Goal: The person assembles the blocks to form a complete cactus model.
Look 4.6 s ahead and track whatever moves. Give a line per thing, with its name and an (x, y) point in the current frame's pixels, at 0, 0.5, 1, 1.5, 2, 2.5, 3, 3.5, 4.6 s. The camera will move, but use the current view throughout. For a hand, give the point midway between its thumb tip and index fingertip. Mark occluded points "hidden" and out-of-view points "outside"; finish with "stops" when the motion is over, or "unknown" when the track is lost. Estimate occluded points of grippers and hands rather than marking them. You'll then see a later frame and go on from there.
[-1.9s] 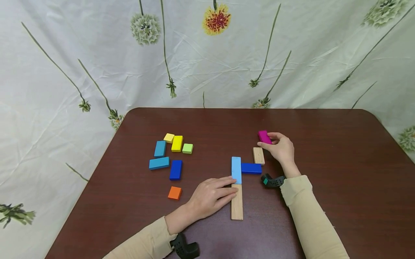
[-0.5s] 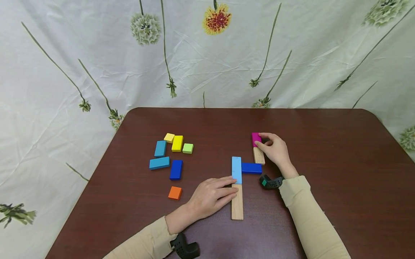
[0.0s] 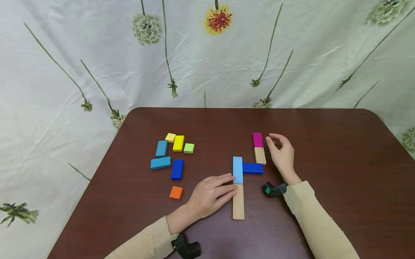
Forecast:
orange square block: (176, 193) (176, 193) (176, 193) (176, 193) (177, 189) (188, 175) (207, 159) (229, 148) (238, 151)
left hand: (228, 190) (197, 179) (169, 183) (168, 191) (168, 187) (177, 174) (196, 158) (219, 148) (228, 150)
right hand: (259, 137) (256, 155) (237, 187) (231, 193) stops

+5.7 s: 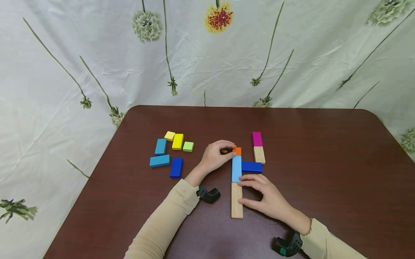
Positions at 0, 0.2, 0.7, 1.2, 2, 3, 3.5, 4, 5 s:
yellow rectangular block: (178, 142) (178, 142) (178, 142) (178, 142) (177, 142) (176, 144) (179, 141) (196, 131) (233, 133)
left hand: (228, 150) (227, 149) (209, 135) (177, 125) (172, 137) (168, 143) (171, 140) (187, 132) (225, 133)

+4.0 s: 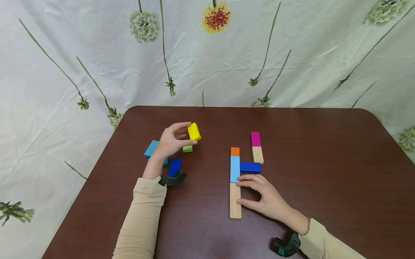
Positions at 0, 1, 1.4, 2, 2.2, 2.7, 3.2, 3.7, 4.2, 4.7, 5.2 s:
yellow rectangular block: (194, 132) (231, 133) (234, 136) (234, 139) stops
left hand: (185, 132) (223, 133) (226, 135) (227, 136) (228, 137) (228, 137) (227, 137) (222, 128) (189, 115) (160, 118) (150, 128)

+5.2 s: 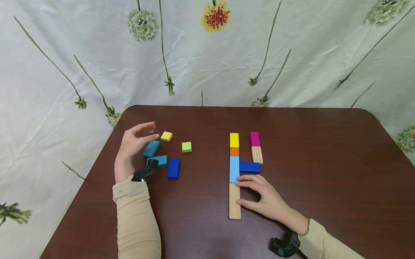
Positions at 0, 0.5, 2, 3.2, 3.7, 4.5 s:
teal rectangular block: (152, 149) (152, 149) (159, 144) (204, 122) (225, 122) (231, 124)
left hand: (148, 128) (148, 137) (150, 142) (194, 121) (217, 120) (224, 122)

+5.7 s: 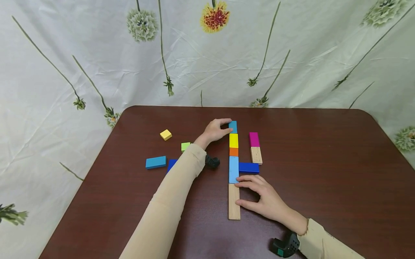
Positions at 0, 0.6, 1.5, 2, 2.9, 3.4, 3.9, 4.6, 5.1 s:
light green square block: (185, 147) (185, 147) (185, 147) (185, 147) (187, 147) (199, 133) (214, 115) (226, 109) (227, 116)
left hand: (224, 124) (225, 125) (215, 118) (188, 123) (178, 146) (190, 133) (205, 114) (216, 109) (217, 114)

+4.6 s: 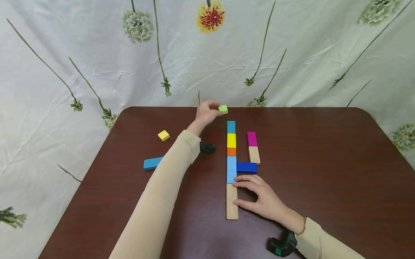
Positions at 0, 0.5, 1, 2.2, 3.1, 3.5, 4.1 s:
light green square block: (223, 109) (224, 116) (226, 118) (231, 118) stops
left hand: (213, 109) (215, 114) (215, 116) (218, 116) (217, 116) (205, 114) (173, 130)

